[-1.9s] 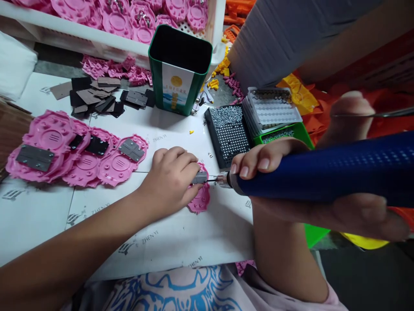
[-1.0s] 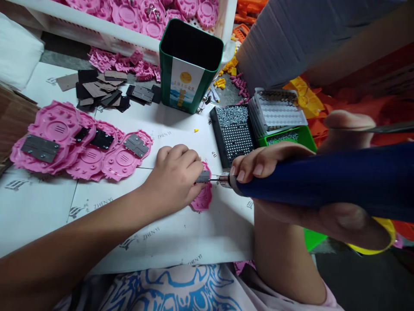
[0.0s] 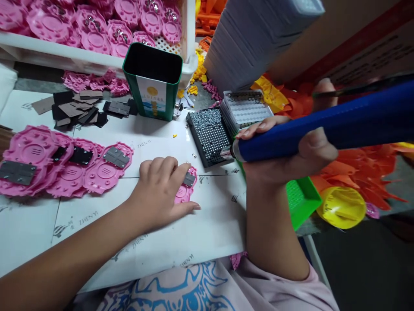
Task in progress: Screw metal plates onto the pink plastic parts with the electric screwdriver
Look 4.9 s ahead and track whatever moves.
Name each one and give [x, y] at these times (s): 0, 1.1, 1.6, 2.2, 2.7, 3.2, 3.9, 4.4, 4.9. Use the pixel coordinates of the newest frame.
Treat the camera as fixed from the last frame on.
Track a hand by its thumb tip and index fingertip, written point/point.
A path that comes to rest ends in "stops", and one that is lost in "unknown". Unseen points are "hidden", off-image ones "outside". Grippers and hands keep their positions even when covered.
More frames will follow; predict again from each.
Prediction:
blue electric screwdriver: [327, 127] [323, 125] [282, 153] [264, 156] [262, 157] [251, 159] [306, 137] [315, 126] [319, 123]
pink plastic part with metal plate: [184, 185] [194, 188] [190, 182] [191, 183] [192, 183] [193, 184] [191, 182] stops
left hand: [194, 203]/[186, 168] [193, 199]/[192, 174] [191, 190]/[186, 171] [191, 191]/[186, 172] [190, 192]/[186, 172] [190, 194]/[188, 175] [189, 195]/[187, 167] stops
right hand: [306, 129]/[280, 133] [300, 129]/[281, 135] [318, 160]/[293, 119] [286, 162]/[275, 114] [289, 165]/[276, 119] [251, 176]/[243, 119] [312, 139]/[320, 94] [290, 130]/[271, 136] [293, 129]/[272, 134]

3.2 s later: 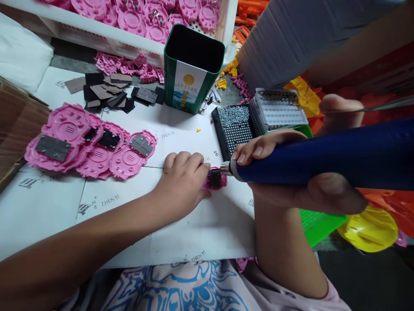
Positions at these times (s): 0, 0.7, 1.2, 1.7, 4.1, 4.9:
blue electric screwdriver: [327, 161] [389, 144] [402, 132] outside [363, 167] hidden
pink plastic part with metal plate: [211, 180] [208, 177] [208, 177] [208, 177] [189, 153] [115, 145]
left hand: [206, 190]/[207, 170] [205, 190]/[207, 162] [204, 189]/[205, 163] [204, 189]/[205, 163] [197, 168]/[180, 147] [127, 4]/[125, 19]
right hand: [329, 180]/[318, 114] [397, 147]/outside [359, 134]/[332, 138] [373, 132]/[334, 136] outside/[407, 112] outside/[386, 96]

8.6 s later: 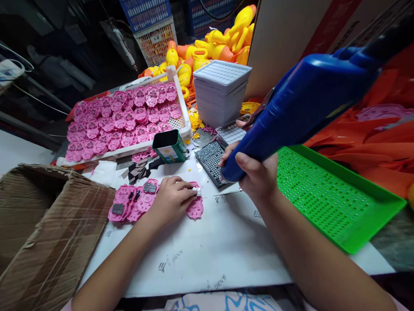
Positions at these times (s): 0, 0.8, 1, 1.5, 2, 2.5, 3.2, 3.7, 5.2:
blue electric screwdriver: [298, 111] [299, 116] [288, 121] [277, 129] [283, 122] [296, 110] [283, 118] [276, 121] [214, 164]
pink plastic part: [194, 201] [210, 203] [209, 203] [210, 202] [207, 203] [209, 207] stops
small grey metal plate: [195, 191] [210, 194] [210, 194] [210, 193] [208, 194] [209, 196] stops
left hand: [193, 195]/[197, 194] [207, 197]/[212, 196] [206, 196]/[210, 197] [207, 195]/[209, 197] [204, 196]/[209, 200] [205, 198]/[210, 200] [202, 200]/[211, 202] [203, 200]/[212, 202] [207, 199]/[210, 204]
right hand: [234, 151]/[235, 127] [243, 143]/[238, 136] [240, 143]/[240, 148] [236, 145]/[237, 141] [249, 146]/[247, 147] [258, 136]/[253, 142] [250, 138]/[249, 144] [247, 139]/[250, 143] [218, 173]/[211, 153]

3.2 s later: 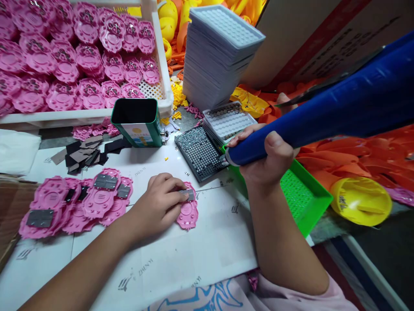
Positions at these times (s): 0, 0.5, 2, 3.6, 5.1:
blue electric screwdriver: [327, 111] [312, 114] [223, 167] [240, 169] [207, 212]
pink plastic part: [187, 207] [187, 206] [186, 207] [188, 205] [195, 212]
small grey metal plate: [188, 195] [188, 195] [187, 196] [186, 196] [191, 203]
left hand: [179, 199]/[189, 201] [180, 199]/[190, 200] [185, 198]/[187, 202] [180, 201]/[187, 190] [199, 226]/[189, 189]
right hand: [266, 132]/[256, 139] [260, 133]/[257, 138] [230, 183]/[220, 149] [252, 195]/[223, 133] [217, 243]/[192, 175]

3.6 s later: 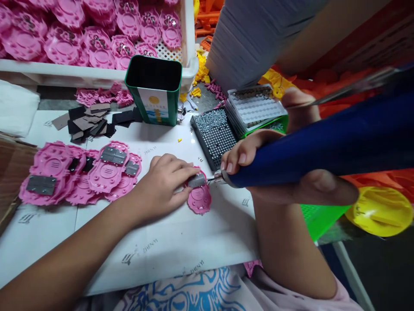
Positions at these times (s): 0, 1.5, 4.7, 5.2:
blue electric screwdriver: [323, 151] [248, 202] outside outside
pink plastic part: [199, 191] [203, 199] [197, 196] [198, 193]
small grey metal plate: [197, 181] [200, 189] [194, 186] [195, 182]
left hand: [190, 186]/[199, 175] [206, 213]/[198, 174] [197, 188]/[197, 173] [196, 184]/[196, 169]
right hand: [337, 189]/[303, 97] [260, 240]/[227, 156] [326, 109]/[292, 120] [413, 120]/[377, 98]

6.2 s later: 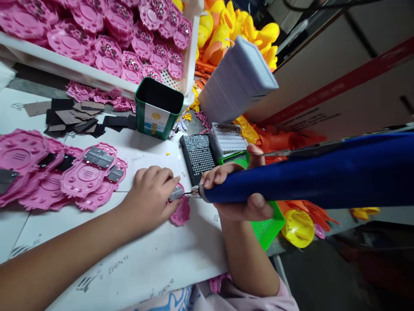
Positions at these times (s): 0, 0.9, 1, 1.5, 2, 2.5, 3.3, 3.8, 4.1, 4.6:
blue electric screwdriver: [310, 175] [306, 186] [320, 182] [318, 161] [316, 158] [294, 181] [260, 183] [271, 181] [305, 168] [306, 160]
small grey metal plate: [176, 194] [180, 193] [182, 193] [185, 195] [184, 195] [184, 194] [186, 195] [187, 193] [182, 197] [183, 195]
left hand: [178, 198]/[179, 182] [180, 221]/[182, 181] [180, 221]/[186, 185] [181, 225]/[185, 190] [183, 224]/[186, 184] [185, 225]/[184, 186] [185, 223]/[184, 189] [185, 223]/[184, 187] [189, 226]/[184, 181] [184, 228]/[183, 183]
right hand: [259, 199]/[250, 163] [280, 203]/[269, 165] [303, 186]/[298, 155] [283, 161]/[268, 158] [281, 158]/[264, 153] [298, 189]/[284, 152] [247, 198]/[246, 154] [257, 195]/[247, 160] [299, 165]/[287, 155] [282, 158]/[278, 152]

